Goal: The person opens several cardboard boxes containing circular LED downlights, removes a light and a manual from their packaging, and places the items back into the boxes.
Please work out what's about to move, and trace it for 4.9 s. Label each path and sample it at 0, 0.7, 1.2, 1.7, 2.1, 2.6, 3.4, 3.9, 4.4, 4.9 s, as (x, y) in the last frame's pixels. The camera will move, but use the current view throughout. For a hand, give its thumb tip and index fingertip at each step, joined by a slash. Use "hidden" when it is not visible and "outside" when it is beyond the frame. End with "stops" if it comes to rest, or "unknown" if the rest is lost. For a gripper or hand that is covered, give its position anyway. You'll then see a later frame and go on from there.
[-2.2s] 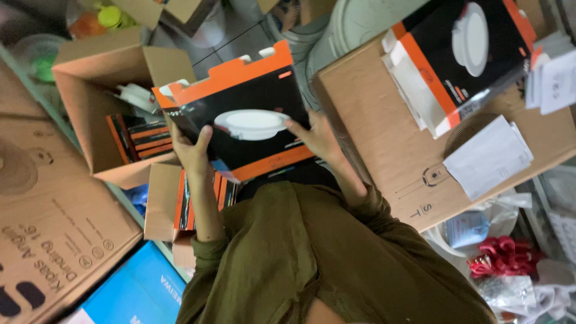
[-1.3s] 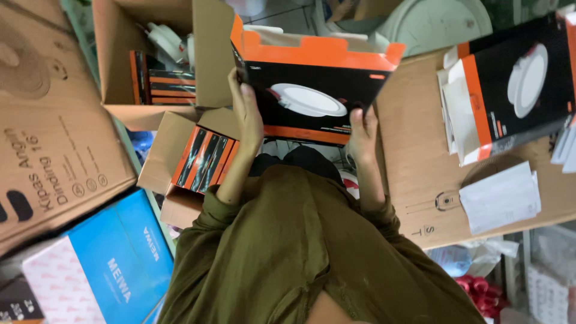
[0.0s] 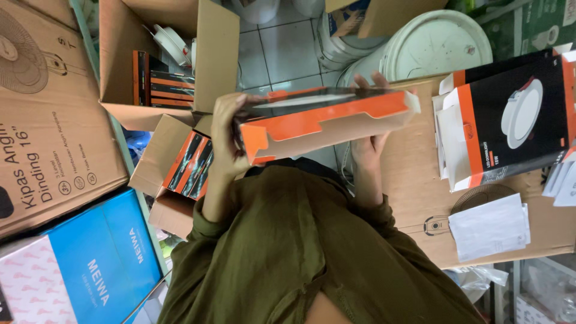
black and orange downlight box: (322, 119) (305, 133) (310, 144) (310, 138) (297, 139) (284, 139) (292, 126) (300, 145) (299, 136) (301, 139)
left hand: (276, 148)/(243, 99) (276, 170)/(241, 129) (295, 185)/(284, 162) (274, 188)/(242, 159) (251, 184)/(225, 171) (227, 172)/(198, 162) (222, 148)/(219, 119) (247, 166)/(237, 139) (233, 144)/(205, 126) (230, 132)/(212, 116)
right hand: (361, 119)/(410, 89) (371, 128)/(357, 96) (377, 89)/(389, 84) (433, 130)/(401, 108) (407, 119)/(379, 97) (390, 138)/(361, 143) (377, 126)/(378, 101) (356, 140)/(385, 107) (367, 113)/(397, 98) (376, 128)/(393, 125)

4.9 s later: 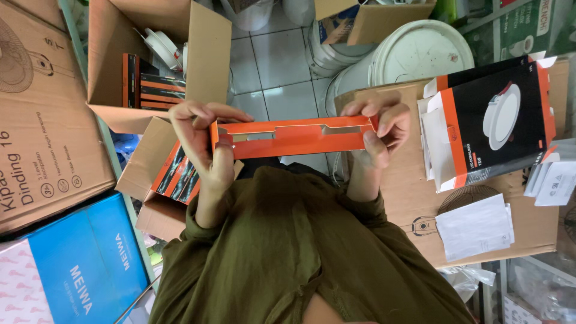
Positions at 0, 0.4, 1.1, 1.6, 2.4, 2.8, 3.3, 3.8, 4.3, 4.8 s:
black and orange downlight box: (293, 140) (291, 137) (292, 136) (306, 135) (318, 135) (322, 146) (311, 149) (313, 151) (311, 146) (313, 153)
left hand: (223, 132)/(206, 115) (218, 120)/(208, 112) (217, 123)/(197, 121) (258, 161)/(227, 134) (276, 160)/(255, 135) (282, 163)/(265, 143) (268, 168)/(247, 137) (268, 177)/(232, 145) (273, 165)/(260, 150) (277, 175)/(252, 150)
right hand: (366, 130)/(382, 128) (361, 137)/(386, 120) (339, 152)/(358, 118) (360, 154)/(372, 113) (371, 146)/(380, 96) (370, 157)/(396, 112) (362, 163)/(376, 131) (361, 164)/(396, 117) (359, 163)/(373, 136) (355, 166)/(393, 120)

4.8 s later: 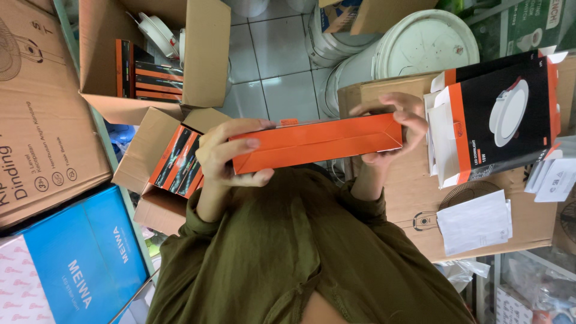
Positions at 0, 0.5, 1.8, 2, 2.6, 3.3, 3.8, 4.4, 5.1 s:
black and orange downlight box: (315, 142) (307, 87) (310, 116) (315, 107) (321, 99) (300, 111) (301, 125) (232, 159) (129, 158)
left hand: (277, 165)/(251, 138) (193, 101)/(218, 49) (207, 135)/(251, 100) (210, 117)/(255, 98) (239, 129)/(263, 99) (276, 130)/(244, 110) (270, 152)/(247, 136) (227, 164)/(195, 156) (118, 181)/(90, 178)
right hand: (359, 156)/(401, 108) (327, 152)/(352, 133) (370, 110)/(378, 70) (394, 117)/(392, 66) (412, 101)/(380, 66) (338, 105)/(379, 76) (315, 125)/(309, 99) (253, 169)/(241, 136) (152, 47)/(146, 36)

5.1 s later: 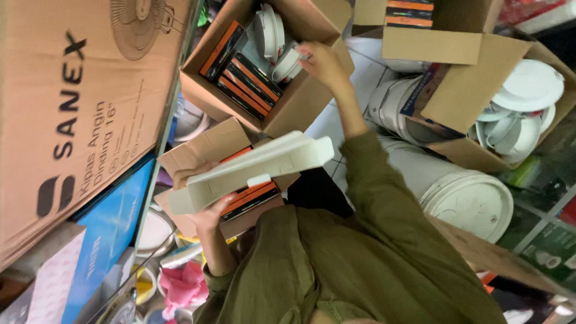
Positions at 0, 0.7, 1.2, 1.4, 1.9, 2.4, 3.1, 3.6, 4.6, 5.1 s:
black and orange downlight box: (252, 173) (216, 126) (210, 125) (211, 130) (300, 188) (313, 230) (347, 252) (376, 267) outside outside
round white LED downlight: (288, 63) (282, 67) (271, 61) (274, 52) (461, 128) (416, 235) (355, 247) (354, 256) (416, 318) (427, 322)
left hand: (236, 193)/(206, 171) (208, 151)/(172, 135) (202, 152)/(162, 140) (202, 158)/(164, 148) (251, 192)/(243, 189) (321, 265)/(302, 211) (342, 267)/(328, 224) (349, 296)/(337, 230) outside/(441, 281) outside/(453, 287)
right hand: (297, 61)/(298, 48) (277, 54)/(270, 48) (275, 49)/(270, 47) (288, 56)/(287, 35) (485, 172)/(498, 162) (456, 300)/(485, 264) (369, 278)/(374, 266) (424, 323)/outside outside outside

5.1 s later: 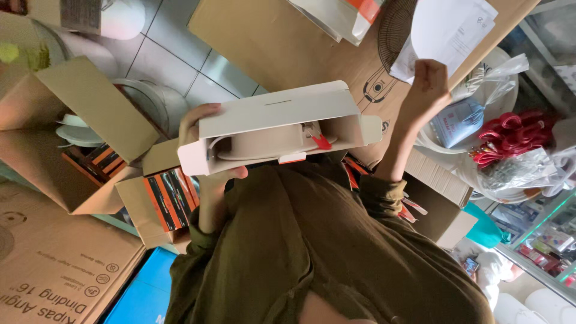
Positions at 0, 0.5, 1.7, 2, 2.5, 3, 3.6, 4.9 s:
black and orange downlight box: (279, 131) (253, 140) (216, 132) (216, 128) (216, 128) (207, 134) (212, 132) (221, 137)
round white LED downlight: (270, 144) (244, 152) (201, 152) (201, 154) (204, 149) (201, 154) (213, 149) hidden
white paper manual sheet: (445, 34) (452, 24) (285, 107) (276, 115) (256, 131) (227, 157) hidden hidden
left hand: (246, 175)/(215, 113) (232, 184)/(197, 133) (220, 186)/(170, 159) (222, 182)/(174, 154) (218, 180)/(172, 159) (207, 192)/(159, 160) (196, 193)/(163, 171) (197, 172)/(175, 166)
right hand: (421, 63)/(422, 63) (466, 52)/(464, 45) (309, 78)/(317, 70) (295, 85)/(299, 70) (275, 101)/(272, 93) (288, 113)/(277, 89) (291, 116)/(286, 62) (275, 119)/(271, 67)

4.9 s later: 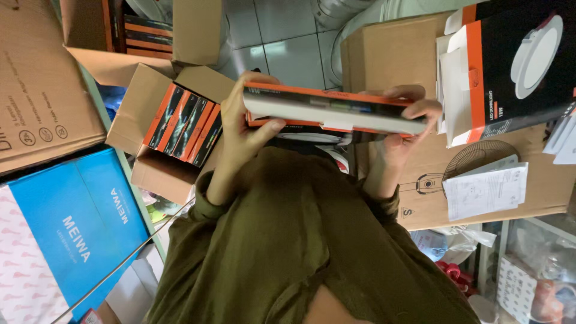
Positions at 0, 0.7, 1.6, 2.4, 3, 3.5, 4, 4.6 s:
black and orange downlight box: (333, 112) (319, 143) (319, 139) (320, 140) (333, 116) (329, 115) (306, 134) (212, 24)
left hand: (287, 121)/(270, 99) (271, 90)/(280, 81) (294, 93)/(286, 95) (299, 109)/(289, 101) (305, 137)/(288, 123) (313, 142)/(297, 130) (291, 153)/(276, 138) (160, 81)/(135, 62)
right hand: (396, 138)/(414, 97) (378, 97)/(369, 91) (350, 120)/(356, 102) (369, 120)/(371, 104) (336, 136)/(343, 135) (335, 128)/(349, 114) (323, 152)/(323, 112) (245, 42)/(251, 5)

